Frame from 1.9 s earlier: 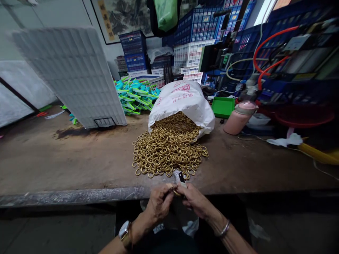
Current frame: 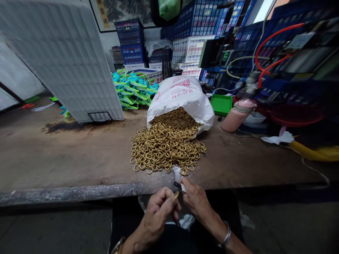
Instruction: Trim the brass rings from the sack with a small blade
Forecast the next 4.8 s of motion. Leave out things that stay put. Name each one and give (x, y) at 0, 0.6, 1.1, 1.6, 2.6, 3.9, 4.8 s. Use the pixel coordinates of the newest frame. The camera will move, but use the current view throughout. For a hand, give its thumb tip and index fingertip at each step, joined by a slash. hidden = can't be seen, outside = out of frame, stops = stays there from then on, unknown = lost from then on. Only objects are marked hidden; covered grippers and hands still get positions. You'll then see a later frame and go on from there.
small blade with white-wrapped handle: (181, 187) (184, 170) (180, 170) (178, 173) (176, 171) hidden (172, 171)
brass ring: (176, 195) (162, 200) hidden hidden hidden hidden hidden
brass ring: hidden hidden (177, 167) (169, 173) (169, 174) (166, 174) hidden
left hand: (173, 195)/(176, 205) (163, 185)/(165, 192) (169, 176)/(168, 176) (168, 170)/(167, 177) (168, 173)/(170, 179) (166, 173)/(165, 179) (156, 173)/(160, 179)
right hand: (188, 191)/(181, 186) (187, 173)/(185, 171) (180, 171)/(178, 171) (171, 171)/(170, 173) (169, 169)/(170, 177) unknown

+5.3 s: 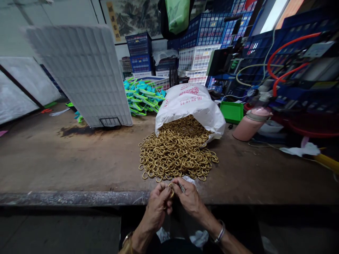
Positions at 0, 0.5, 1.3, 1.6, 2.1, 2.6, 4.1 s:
small blade with white-wrapped handle: (181, 187) (181, 183) (178, 191) (177, 192) (168, 198) (194, 185) (180, 182)
brass ring: (171, 192) (172, 188) (171, 189) (170, 189) (162, 199) (165, 198) hidden
left hand: (169, 187)/(170, 191) (171, 187)/(172, 191) (171, 188)/(169, 191) (171, 188)/(169, 192) (165, 199)/(163, 202) (166, 191)/(167, 196) (169, 180)/(169, 182)
right hand: (173, 184)/(172, 189) (172, 182)/(174, 189) (182, 196)/(175, 195) (182, 200)/(174, 196) (178, 204)/(171, 196) (196, 188)/(194, 181) (172, 181)/(175, 186)

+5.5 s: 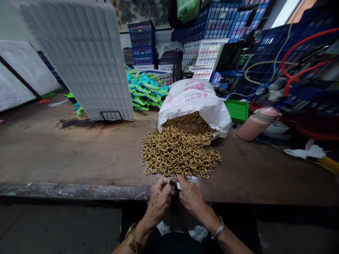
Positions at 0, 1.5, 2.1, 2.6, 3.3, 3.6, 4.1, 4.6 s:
small blade with white-wrapped handle: (177, 186) (185, 178) (185, 178) (183, 181) (181, 185) (177, 187) (177, 186) (175, 181)
brass ring: hidden (174, 182) (175, 183) (172, 182) (172, 183) (170, 185) (171, 189) (159, 188)
left hand: (172, 182)/(171, 189) (166, 180)/(166, 181) (173, 181)/(173, 187) (172, 182)/(172, 186) (169, 183)/(170, 190) (170, 184)/(170, 190) (171, 187)/(170, 194) (158, 183)/(159, 186)
right hand: (183, 190)/(177, 184) (182, 178)/(181, 180) (176, 178)/(178, 184) (174, 179)/(175, 184) (178, 185)/(175, 188) (182, 193)/(173, 188) (184, 192)/(177, 187) (178, 184)/(176, 179)

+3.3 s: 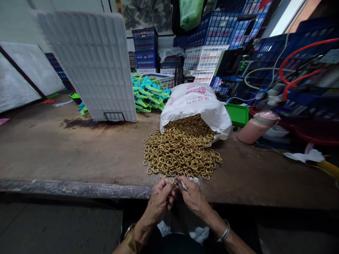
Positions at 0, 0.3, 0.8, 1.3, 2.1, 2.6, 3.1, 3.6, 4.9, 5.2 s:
small blade with white-wrapped handle: (183, 185) (179, 187) (179, 186) (177, 181) (184, 183) (185, 185) (186, 182) (187, 184) (185, 181) (179, 176)
brass ring: (174, 182) (173, 184) (173, 188) (162, 187) hidden hidden hidden hidden hidden hidden
brass ring: hidden hidden hidden hidden (176, 184) (176, 193) (176, 192) (176, 190) (181, 195) (170, 190)
handful of brass rings: hidden hidden hidden (157, 199) (158, 202) hidden hidden hidden hidden (168, 205)
left hand: (171, 182)/(172, 189) (172, 183)/(172, 189) (174, 185)/(172, 193) (161, 181)/(162, 185) (165, 187)/(164, 185) (174, 189)/(173, 196) (177, 192)/(175, 198) (176, 189)/(175, 197) (179, 194)/(180, 201) (174, 187)/(176, 192)
right hand: (180, 184)/(177, 188) (183, 192)/(175, 188) (186, 192)/(178, 187) (180, 184)/(178, 180) (179, 181)/(180, 188) (176, 186)/(179, 191) (176, 185)/(179, 191) (178, 183)/(178, 189) (191, 187)/(186, 182) (187, 182)/(181, 169)

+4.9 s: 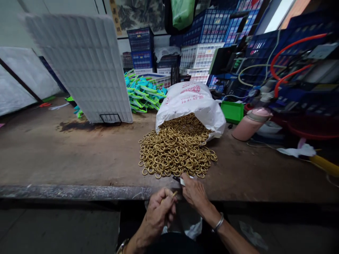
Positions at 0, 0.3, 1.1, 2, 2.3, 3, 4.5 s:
small blade with white-wrapped handle: (180, 181) (175, 176) (186, 180) (179, 184) (176, 185) (179, 178) (177, 181)
brass ring: (174, 195) (164, 190) hidden hidden hidden hidden hidden
handful of brass rings: hidden (162, 205) hidden hidden hidden (160, 200) (165, 196)
left hand: (172, 193)/(173, 201) (167, 187)/(170, 192) (173, 177)/(173, 178) (172, 182)/(172, 189) (174, 185)/(172, 194) (165, 184)/(167, 184) (168, 181)/(170, 187)
right hand: (187, 186)/(181, 181) (183, 181)/(177, 169) (178, 177)/(179, 183) (180, 187)/(176, 187) (183, 190)/(176, 185) (182, 179)/(180, 176) (170, 179)/(171, 184)

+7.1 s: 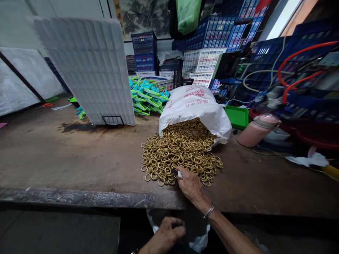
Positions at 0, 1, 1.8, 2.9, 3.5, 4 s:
small blade with white-wrapped handle: (178, 174) (191, 189) (188, 186) (173, 172) (186, 175) (186, 179)
brass ring: hidden (179, 192) (177, 191) (171, 200) (164, 200) hidden
left hand: (185, 230)/(190, 233) (177, 197)/(183, 201) (176, 190)/(177, 197) (170, 192)/(170, 196) (168, 184)/(170, 184) (172, 182)/(171, 188)
right hand: (181, 176)/(176, 171) (179, 190)/(181, 191) (179, 185)/(179, 193) (180, 175)/(176, 169) (177, 172)/(176, 177) (175, 177)/(176, 183)

